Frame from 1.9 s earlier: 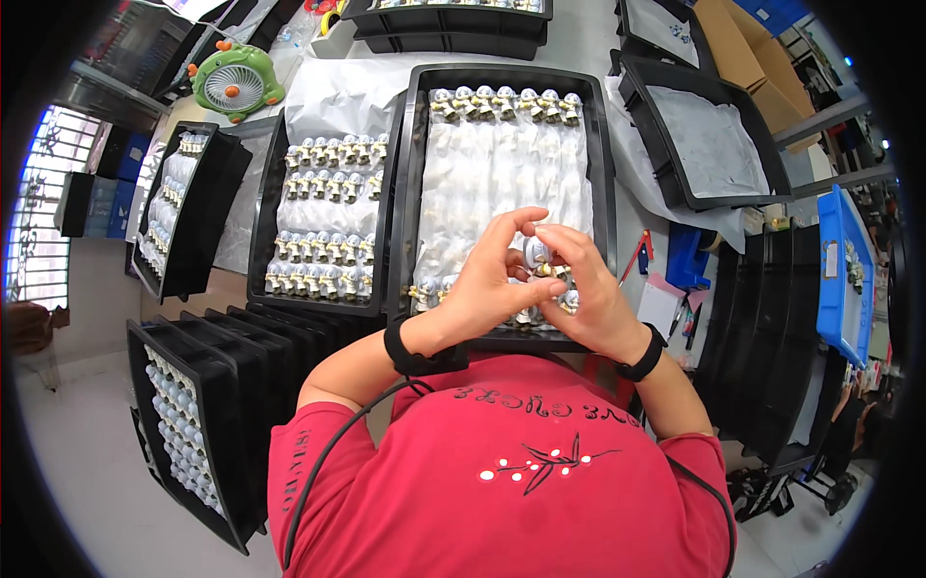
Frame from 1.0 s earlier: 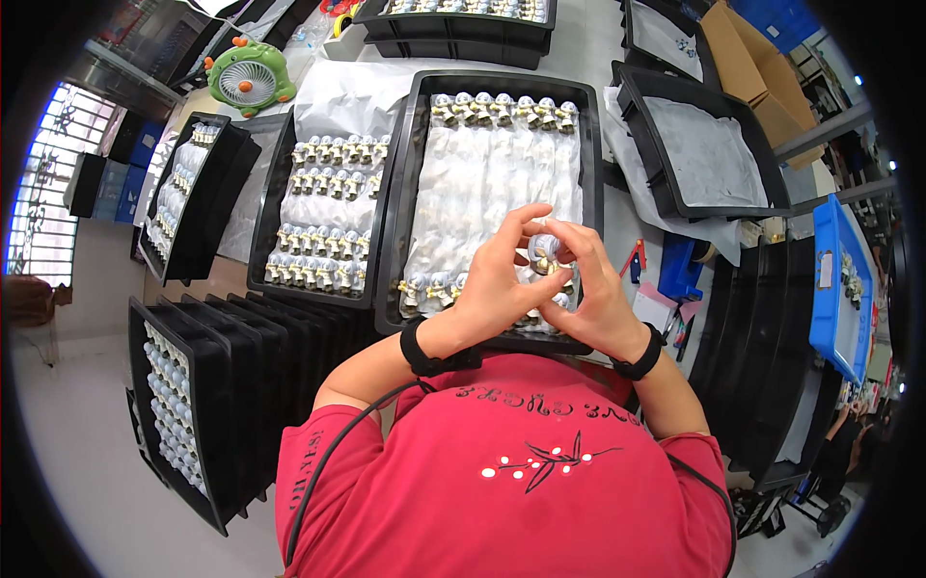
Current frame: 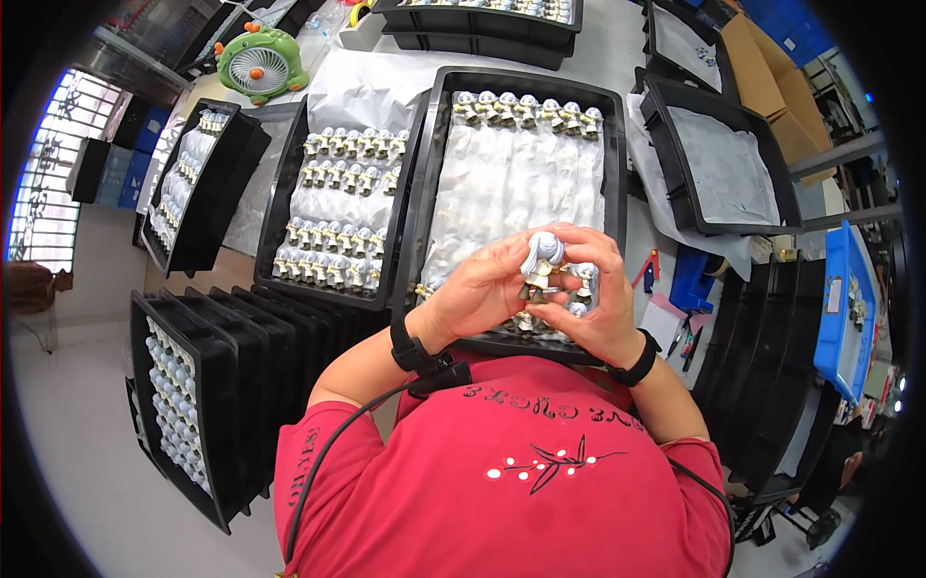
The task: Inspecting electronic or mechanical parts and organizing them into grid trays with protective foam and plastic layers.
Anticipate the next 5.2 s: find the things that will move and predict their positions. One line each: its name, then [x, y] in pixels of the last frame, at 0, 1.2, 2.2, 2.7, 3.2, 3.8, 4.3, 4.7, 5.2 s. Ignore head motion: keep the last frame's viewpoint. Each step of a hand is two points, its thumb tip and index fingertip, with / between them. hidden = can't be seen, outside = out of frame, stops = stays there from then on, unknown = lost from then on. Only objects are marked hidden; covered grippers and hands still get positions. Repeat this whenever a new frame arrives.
white protective sheet: [369, 91] [369, 91] [369, 91] [369, 91] [375, 87] [349, 97] [333, 151] [324, 177] [331, 184]
left hand: [518, 235]/[566, 238] [303, 199]/[303, 191] [319, 206]/[306, 191] [316, 129]/[307, 121] [340, 83]/[331, 77] [301, 132]/[302, 122] [254, 170]/[268, 179] [280, 208]/[275, 191] [370, 183]/[355, 154]
right hand: [537, 305]/[568, 246] [494, 269]/[491, 245] [498, 251]/[492, 230] [451, 83]/[442, 82] [338, 172]/[342, 172] [295, 213]/[295, 209] [323, 179]/[302, 156] [398, 198]/[391, 198] [385, 259]/[386, 233]

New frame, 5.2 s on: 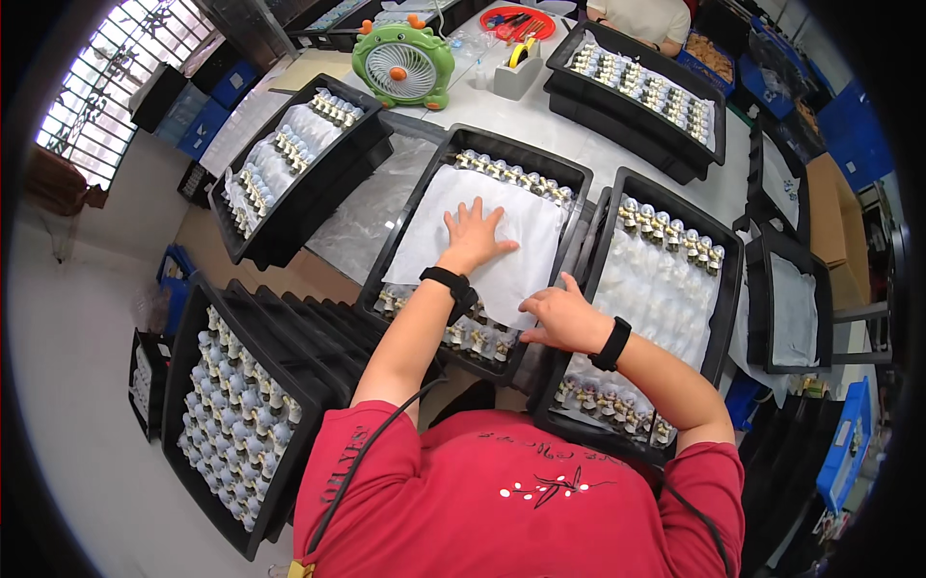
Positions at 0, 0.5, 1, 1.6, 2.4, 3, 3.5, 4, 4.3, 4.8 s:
left hand: [506, 246]/[496, 209] [499, 251]/[473, 211] [519, 262]/[507, 226] [606, 371]/[618, 351] [652, 404]/[662, 351] [645, 406]/[655, 355] [642, 408]/[657, 355] [644, 394]/[651, 356] [643, 375]/[653, 364] [635, 365]/[654, 371]
right hand: [526, 340]/[529, 312] [603, 389]/[604, 355] [628, 398]/[632, 376] [597, 414]/[601, 385] [631, 422]/[672, 360] [624, 429]/[659, 366] [621, 429]/[658, 369] [629, 409]/[671, 367] [626, 415]/[677, 375] [618, 418]/[669, 384]

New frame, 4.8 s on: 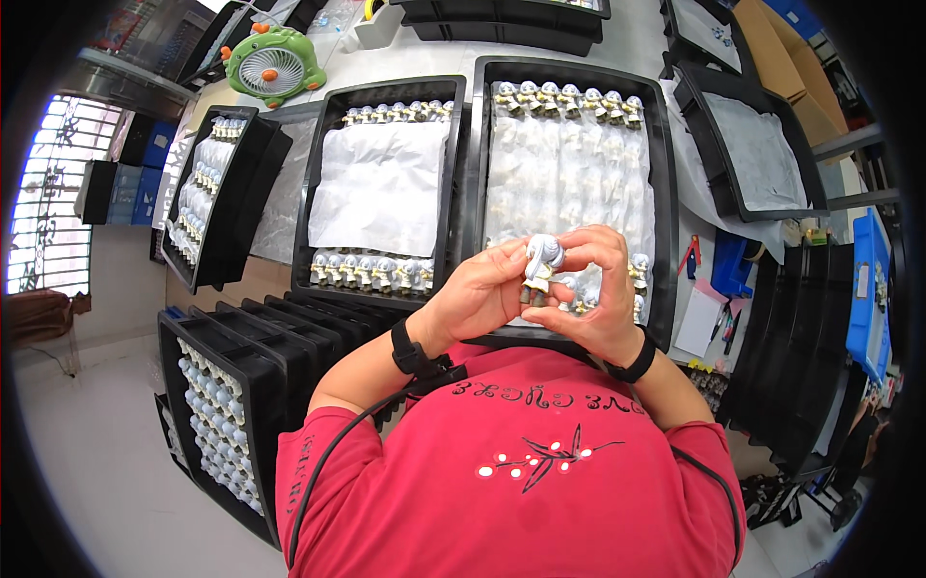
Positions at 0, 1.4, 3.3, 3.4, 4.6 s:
small white and gold figurine: [541, 269] hidden [334, 171] stops
small white and gold figurine: hidden hidden [578, 250] [578, 252] [552, 246]
left hand: [520, 243]/[561, 246] [343, 166]/[342, 166] [570, 258]/[573, 206] [570, 260]/[573, 207] [555, 263]/[545, 201]
right hand: [532, 310]/[569, 253] [537, 256]/[535, 235] [561, 295]/[587, 214] [561, 297]/[587, 215] [552, 281]/[569, 213]

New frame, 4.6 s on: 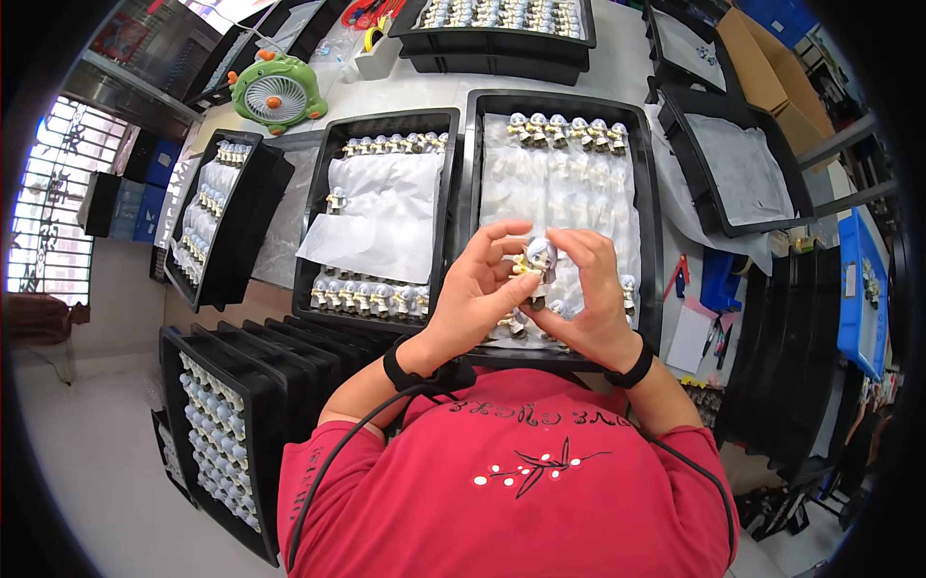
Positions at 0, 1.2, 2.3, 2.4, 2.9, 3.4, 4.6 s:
small white and gold figurine: [537, 269] [477, 217] [343, 194] stops
left hand: [539, 284]/[530, 227] [462, 221]/[472, 194] [353, 203]/[350, 198] stops
right hand: [538, 302]/[550, 237] [520, 299]/[524, 262] [498, 246]/[493, 227] [491, 251]/[486, 234] [501, 270]/[496, 253] [502, 279]/[499, 261] [500, 288]/[496, 270]

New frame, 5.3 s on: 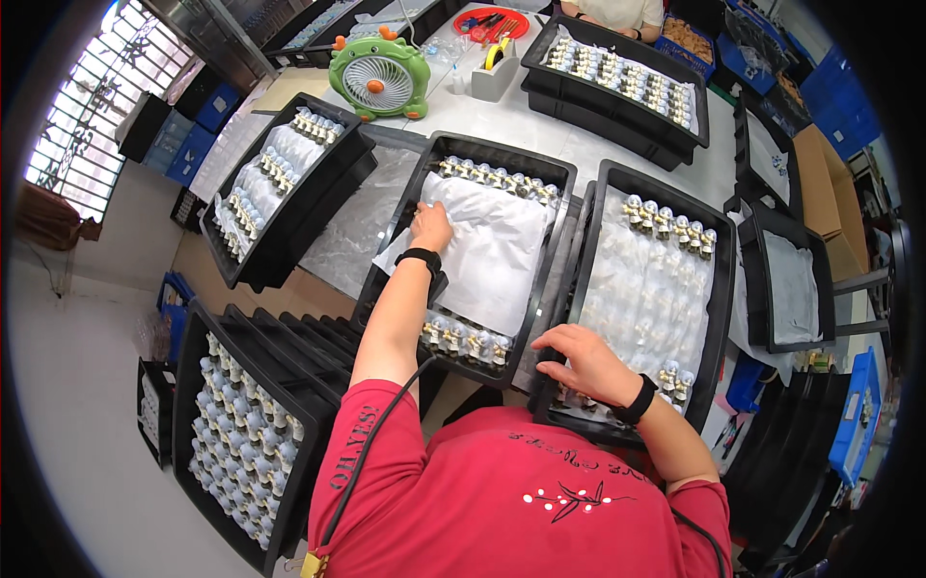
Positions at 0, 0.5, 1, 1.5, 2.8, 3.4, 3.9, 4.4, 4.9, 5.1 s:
white protective sheet: [480, 251] [480, 251] [480, 251] [480, 251] [482, 250] [488, 247] [485, 241] [502, 149] [516, 138] [522, 144]
small white and gold figurine: hidden hidden hidden hidden hidden [437, 186] [418, 162] [405, 172] [428, 192] [430, 192]
left hand: [444, 224]/[435, 210] [447, 225]/[436, 209] [447, 224]/[436, 209] [447, 224]/[436, 208] [445, 218]/[437, 207] [442, 194]/[432, 183] [422, 163]/[411, 152] [410, 177]/[400, 166] [435, 193]/[425, 182] [438, 194]/[429, 184]
right hand: [544, 368]/[540, 349] [540, 370]/[535, 351] [538, 370]/[535, 350] [537, 369]/[535, 350] [539, 332]/[533, 326] [536, 297]/[531, 296] [524, 289]/[510, 283] [555, 164]/[566, 159] [574, 141]/[598, 129] [577, 138]/[606, 123]

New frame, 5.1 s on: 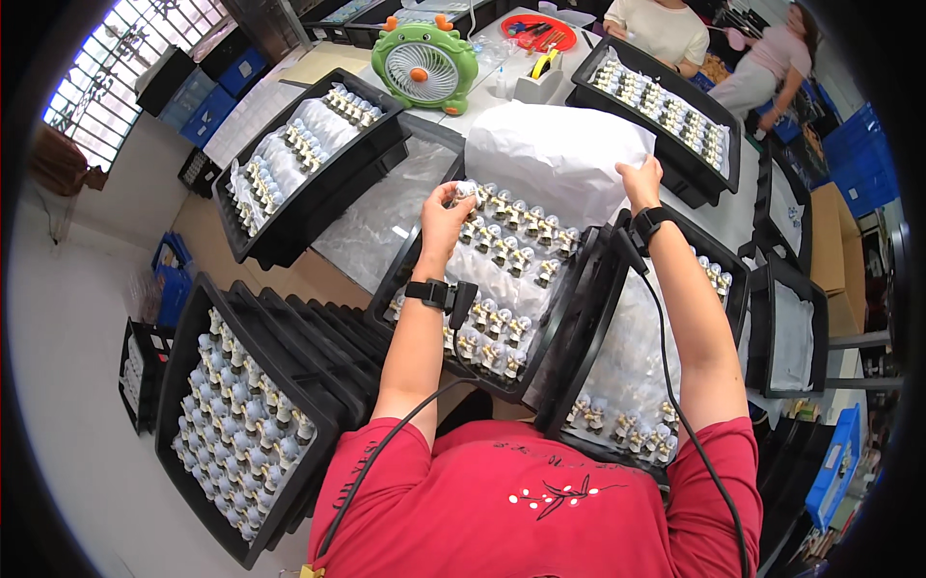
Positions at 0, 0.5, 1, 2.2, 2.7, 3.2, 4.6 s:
small white and gold figurine: [464, 194] [456, 200] [446, 205] [450, 218] [463, 243] [480, 264] [478, 280]
left hand: [473, 198]/[464, 185] [463, 204]/[453, 192] [455, 207]/[445, 195] [457, 220]/[446, 209] [473, 247]/[461, 232] [484, 273]/[476, 254] [483, 289]/[476, 271]
right hand: [617, 164]/[645, 153] [615, 159]/[642, 145] [618, 161]/[641, 147] [627, 161]/[655, 138] [568, 205]/[562, 183] [538, 201]/[536, 190] [529, 194]/[528, 174]

